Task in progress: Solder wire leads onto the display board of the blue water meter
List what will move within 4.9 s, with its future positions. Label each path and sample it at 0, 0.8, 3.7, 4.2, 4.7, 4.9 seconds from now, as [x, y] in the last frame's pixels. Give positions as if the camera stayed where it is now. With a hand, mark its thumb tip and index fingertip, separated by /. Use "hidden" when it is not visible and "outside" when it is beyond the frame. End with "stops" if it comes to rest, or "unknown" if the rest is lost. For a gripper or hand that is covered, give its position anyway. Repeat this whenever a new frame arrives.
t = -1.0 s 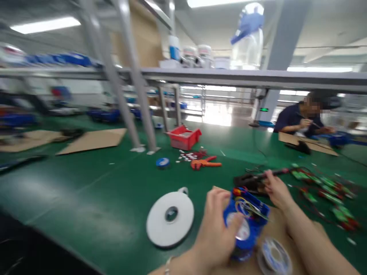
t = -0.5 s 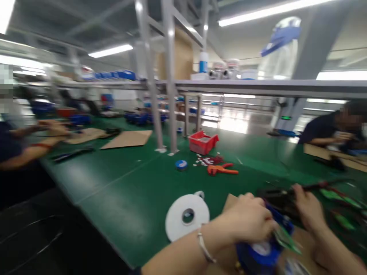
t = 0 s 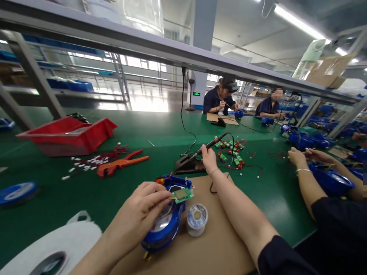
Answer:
blue water meter: [166, 215] [183, 204] [188, 221] stops
green display board: [182, 196] [196, 195] hidden [196, 195] stops
black and red soldering iron: hidden [235, 149] [238, 199] [237, 200] stops
left hand: [170, 198]/[173, 200] [182, 202]/[187, 198] unknown

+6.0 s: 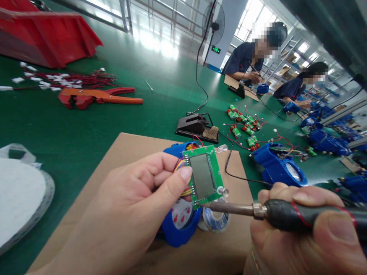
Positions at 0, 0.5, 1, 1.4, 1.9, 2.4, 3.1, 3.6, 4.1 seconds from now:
blue water meter: [180, 213] [180, 213] [180, 213] [180, 213] [180, 213] [180, 213] [180, 213] [172, 201] [168, 196]
green display board: [203, 176] [203, 176] [203, 176] [204, 176] [203, 176] [204, 177] [200, 174] [168, 149] [162, 137]
black and red soldering iron: [290, 215] [289, 216] [289, 216] [288, 216] [290, 217] [289, 216] [317, 202] [279, 141] hidden
left hand: [180, 169]/[185, 165] [189, 177]/[191, 176] [190, 176]/[191, 174] [186, 178]/[188, 174] [187, 177]/[188, 176] [189, 177]/[190, 175] [188, 169]/[186, 180] [160, 156]/[157, 155] [152, 158]/[152, 168]
right hand: [333, 227]/[298, 205] [335, 228]/[298, 206] [345, 228]/[301, 209] [336, 213]/[295, 207] [348, 219]/[301, 208] [337, 209]/[299, 207] [361, 199]/[322, 195] [277, 131]/[257, 137] unknown

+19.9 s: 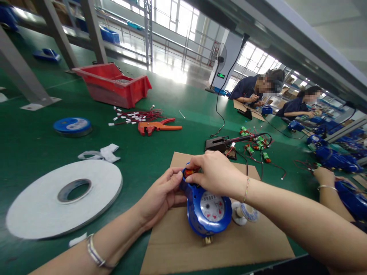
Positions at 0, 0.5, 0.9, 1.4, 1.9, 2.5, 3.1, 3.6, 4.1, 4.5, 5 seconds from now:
blue water meter: [207, 206] [208, 205] [204, 196] [205, 194] [210, 196] [207, 165] [219, 170] [208, 172] stops
green display board: hidden hidden [205, 170] [209, 165] [209, 169] [250, 159] [254, 194] [250, 187] [250, 187] [246, 184] [245, 189]
red and black wire lead with white plug: hidden hidden hidden hidden hidden hidden hidden [259, 204] [254, 223] [242, 195] [237, 200]
left hand: [184, 175]/[188, 173] [187, 174]/[188, 173] [189, 169]/[190, 166] [188, 182]/[184, 178] [205, 189]/[199, 182] [219, 178]/[192, 161] [223, 179]/[210, 169] [254, 209]/[249, 204] [252, 197]/[239, 191] [248, 193]/[235, 191] [239, 201]/[234, 209]
right hand: [187, 178]/[188, 173] [190, 177]/[188, 174] [209, 151]/[204, 147] [217, 176]/[208, 162] [217, 186]/[221, 175] [246, 173]/[255, 161] [245, 208]/[257, 189] [272, 213]/[263, 209] [271, 205]/[264, 197] [242, 203]/[246, 166] [249, 214]/[237, 178]

